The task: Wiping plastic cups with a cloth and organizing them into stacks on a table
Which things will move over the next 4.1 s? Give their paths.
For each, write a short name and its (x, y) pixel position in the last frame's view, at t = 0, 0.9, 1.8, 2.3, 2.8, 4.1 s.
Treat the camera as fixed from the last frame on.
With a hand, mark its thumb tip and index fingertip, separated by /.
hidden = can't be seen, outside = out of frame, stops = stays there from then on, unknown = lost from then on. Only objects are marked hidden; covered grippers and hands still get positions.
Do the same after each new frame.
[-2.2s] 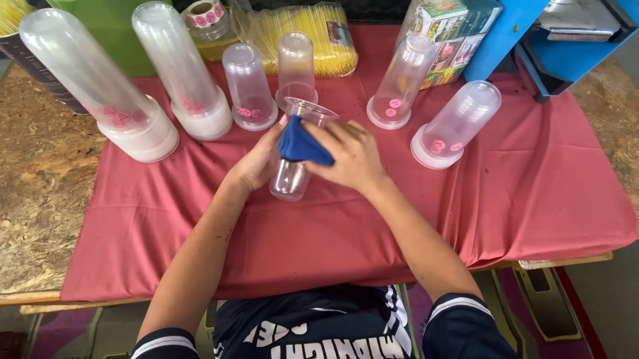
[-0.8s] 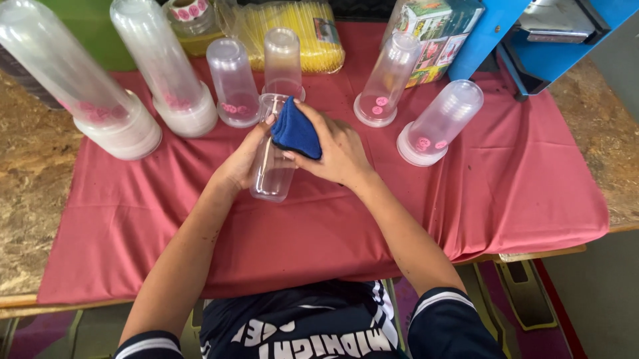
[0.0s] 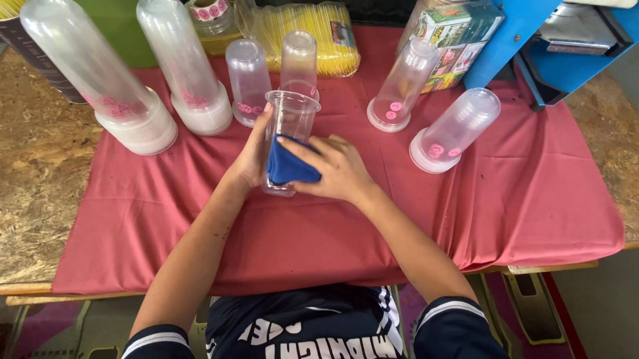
blue cloth with black trim: (290, 163) (285, 171) (316, 126) (286, 169) (287, 168) (274, 184)
left hand: (273, 105)/(302, 115) (285, 115)/(289, 112) (275, 104)/(310, 119) (268, 101)/(289, 107) (290, 110)/(301, 105) (283, 107)/(291, 111)
right hand: (288, 182)/(281, 140) (282, 195)/(273, 152) (314, 147)/(317, 110) (287, 188)/(271, 153) (286, 188)/(274, 153) (273, 205)/(264, 171)

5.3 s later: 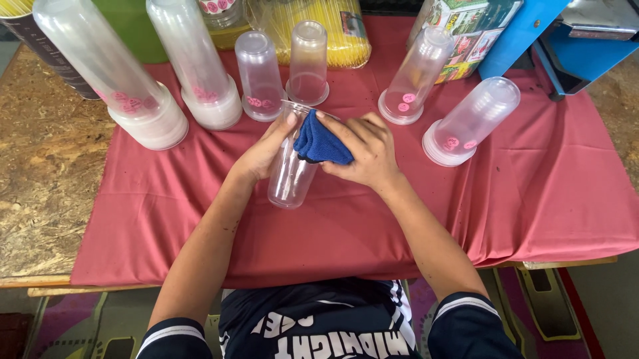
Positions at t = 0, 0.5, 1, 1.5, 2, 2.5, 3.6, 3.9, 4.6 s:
blue cloth with black trim: (321, 142) (313, 146) (302, 160) (297, 165) (293, 175) (294, 180) (319, 145) (328, 135) (308, 143)
clear plastic cup with pink sticker: (297, 156) (300, 146) (297, 142) (295, 132) (297, 129) (299, 127) (310, 150) (312, 150) (304, 141)
left hand: (306, 110)/(301, 103) (300, 101)/(314, 108) (270, 91)/(304, 98) (267, 94)/(295, 97) (268, 93)/(295, 95) (278, 95)/(287, 87) (302, 104)/(309, 103) (304, 105)/(309, 114) (283, 103)/(278, 100)
right hand: (315, 167)/(318, 116) (311, 171)/(312, 124) (299, 180)/(295, 137) (296, 182)/(290, 143) (294, 193)/(285, 158) (296, 193)/(292, 169) (317, 158)/(323, 134) (325, 148)/(331, 125) (308, 161)/(302, 128)

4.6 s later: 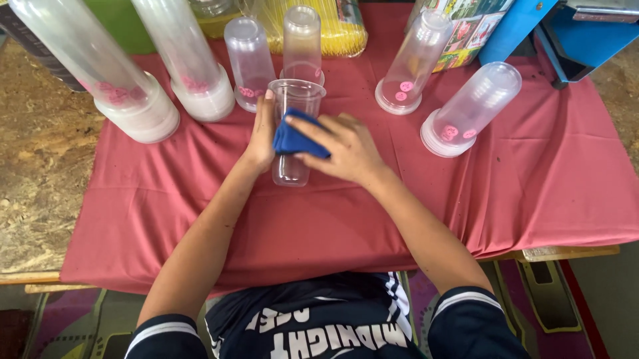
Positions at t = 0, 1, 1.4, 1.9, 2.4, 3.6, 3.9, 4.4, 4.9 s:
blue cloth with black trim: (299, 136) (296, 175) (313, 185) stops
clear plastic cup with pink sticker: (294, 133) (269, 78) (303, 69) (405, 32) (436, 15) (413, 61) stops
tall stack of clear plastic cups: (88, 57) (88, 57) (88, 57) (88, 57) (88, 57) (88, 57) (88, 57) (99, 80) (137, 62)
left hand: (272, 94)/(268, 91) (242, 85)/(227, 50) (283, 99)/(241, 52) (331, 150)/(332, 107) (327, 151)/(326, 121) (225, 84)/(216, 74) (222, 83)/(214, 71) (152, 79)/(59, 118) (182, 65)/(75, 74)
right hand: (298, 153)/(290, 119) (294, 203)/(285, 140) (360, 83)/(309, 108) (439, 17)/outside outside (308, 60)/(335, 5) (396, 62)/(432, 25) unknown

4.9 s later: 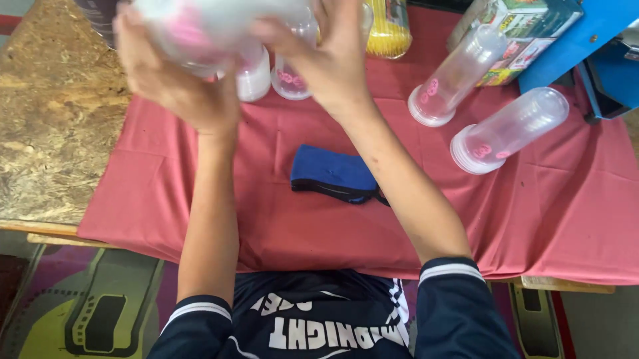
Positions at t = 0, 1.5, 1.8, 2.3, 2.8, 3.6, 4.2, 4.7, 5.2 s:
tall stack of clear plastic cups: (205, 28) (388, 93) (395, 92) (358, 94) (180, 37) (312, 50) (396, 74) (362, 67) (386, 67)
few nested clear cups with pink stickers: hidden (401, 77) (408, 77) (542, 66) (354, 114) (340, 130) hidden hidden hidden
left hand: (238, 39)/(137, 31) (344, 145)/(345, 103) (351, 148)/(348, 98) (316, 144)/(319, 93) (245, 89)/(232, 42) (336, 109)/(295, 56) (371, 148)/(338, 72) (358, 136)/(334, 77) (359, 142)/(331, 74)

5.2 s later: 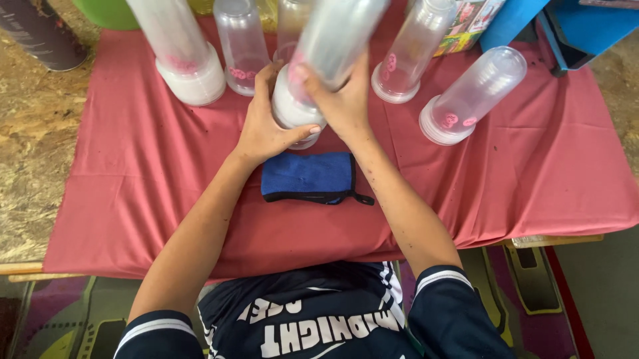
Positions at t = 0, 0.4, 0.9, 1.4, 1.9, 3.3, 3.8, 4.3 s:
tall stack of clear plastic cups: (329, 48) (373, 47) (468, 37) (448, 42) (366, 57) (419, 45) (486, 36) (452, 46)
short stack of clear plastic cups: hidden hidden hidden hidden hidden (331, 90) (345, 78) (322, 91)
few nested clear cups with pink stickers: hidden (303, 106) (305, 77) (313, 96) (293, 119) (291, 124) (278, 114) hidden
left hand: (318, 130)/(279, 62) (320, 133)/(292, 72) (309, 116)/(287, 79) (318, 132)/(296, 76) (328, 143)/(276, 57) (280, 89)/(282, 90) (277, 94)/(275, 68) (299, 134)/(286, 68)
right hand: (301, 71)/(346, 28) (373, 43)/(394, 23) (468, 42)/(491, 30) (452, 40)/(461, 25) (356, 60)/(380, 43) (427, 45)/(412, 22) (501, 43)/(500, 21) (441, 56)/(441, 35)

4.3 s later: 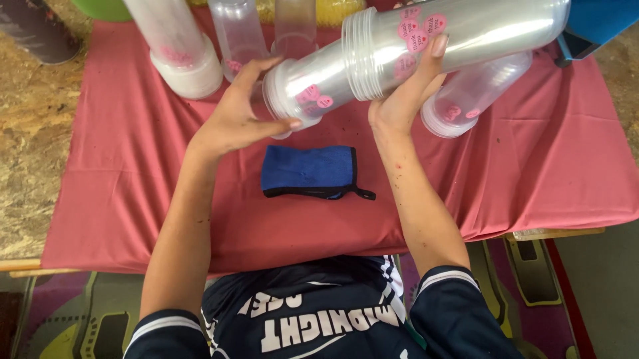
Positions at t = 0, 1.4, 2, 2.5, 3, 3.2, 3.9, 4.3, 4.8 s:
tall stack of clear plastic cups: (454, 34) (433, 26) (387, 34) (343, 55) (346, 60) (348, 66) (359, 47) (372, 54) (366, 56)
short stack of clear plastic cups: (319, 82) (73, 35) stops
left hand: (297, 127)/(283, 58) (148, 64)/(67, 77) (239, 84)/(148, 12) (304, 107)/(277, 68) (278, 77)/(314, 53) (267, 71)/(320, 60) (273, 59)/(322, 39) (308, 104)/(286, 46) (315, 125)/(272, 54)
right hand: (444, 44)/(444, 22) (423, 34)/(433, 9) (389, 43)/(381, 21) (329, 63)/(337, 43) (324, 68)/(343, 38) (323, 78)/(329, 41) (339, 53)/(345, 21) (360, 48)/(362, 37) (354, 51)/(357, 37)

